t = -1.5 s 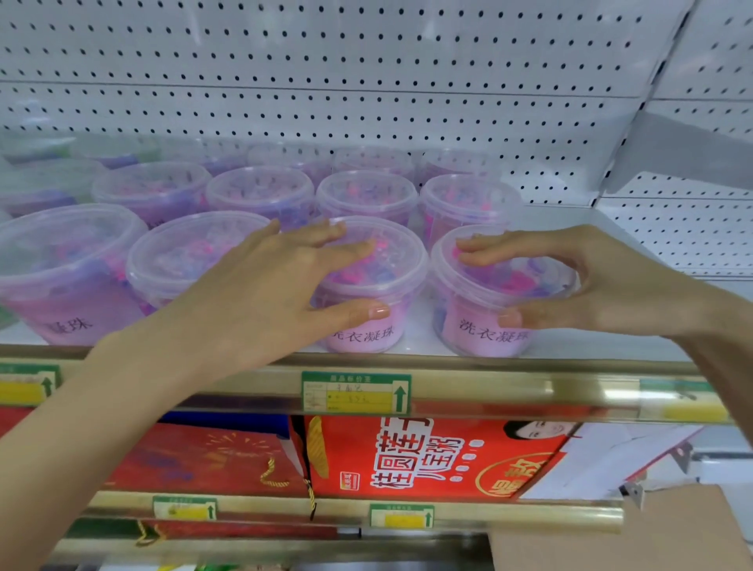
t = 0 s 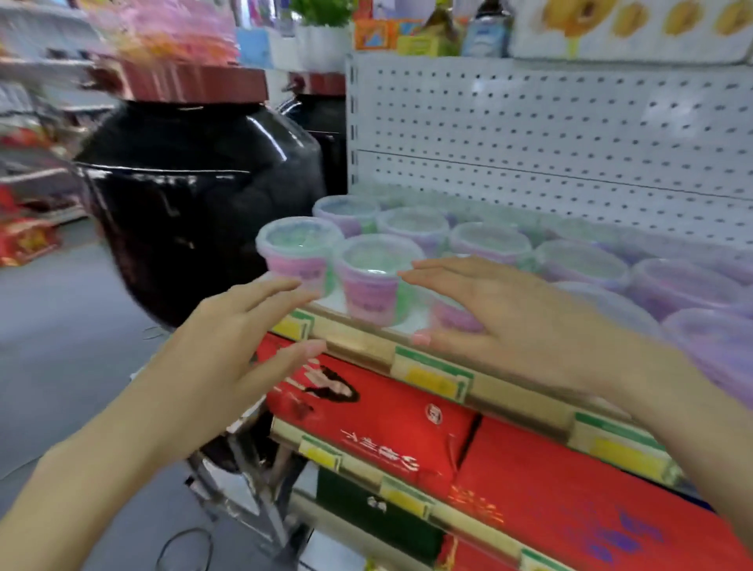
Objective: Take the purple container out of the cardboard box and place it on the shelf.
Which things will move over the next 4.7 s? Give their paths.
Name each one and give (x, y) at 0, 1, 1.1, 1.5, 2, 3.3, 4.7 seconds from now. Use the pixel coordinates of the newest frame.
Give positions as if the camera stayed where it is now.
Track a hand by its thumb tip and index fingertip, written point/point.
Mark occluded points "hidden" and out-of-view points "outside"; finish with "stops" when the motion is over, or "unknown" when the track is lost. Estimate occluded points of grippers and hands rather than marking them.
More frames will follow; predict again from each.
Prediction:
clear tub of green pods with pink label: (299, 255) (287, 236) (289, 235) (285, 236) (288, 236) hidden hidden
clear tub of green pods with pink label: (378, 278) (354, 257) (348, 253) (348, 254) (358, 258) (358, 258) hidden
left hand: (324, 351)/(335, 285) (288, 261)/(310, 219) (293, 260)/(316, 223) (286, 257)/(315, 219) (302, 254)/(340, 208) (633, 328)/(652, 273) outside
right hand: (408, 332)/(393, 268) (326, 270)/(340, 248) (326, 267)/(339, 234) (341, 275)/(336, 240) (361, 252)/(378, 209) (729, 342)/(712, 292) outside

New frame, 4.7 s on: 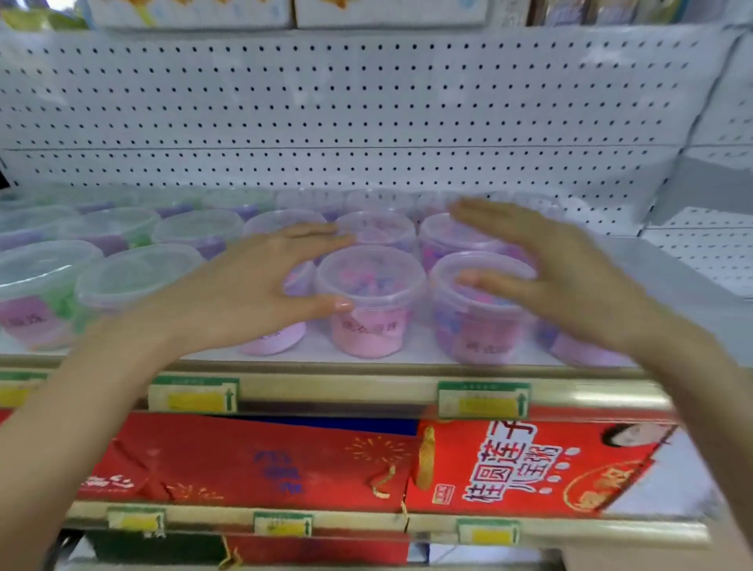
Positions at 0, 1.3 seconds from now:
clear tub of purple and pink laundry pods: (585, 324) (605, 301)
clear tub of purple and pink laundry pods: (482, 308) (496, 301)
left hand: (360, 313)/(378, 231) (516, 316)/(521, 257)
right hand: (449, 279)/(441, 203) (633, 324)/(599, 282)

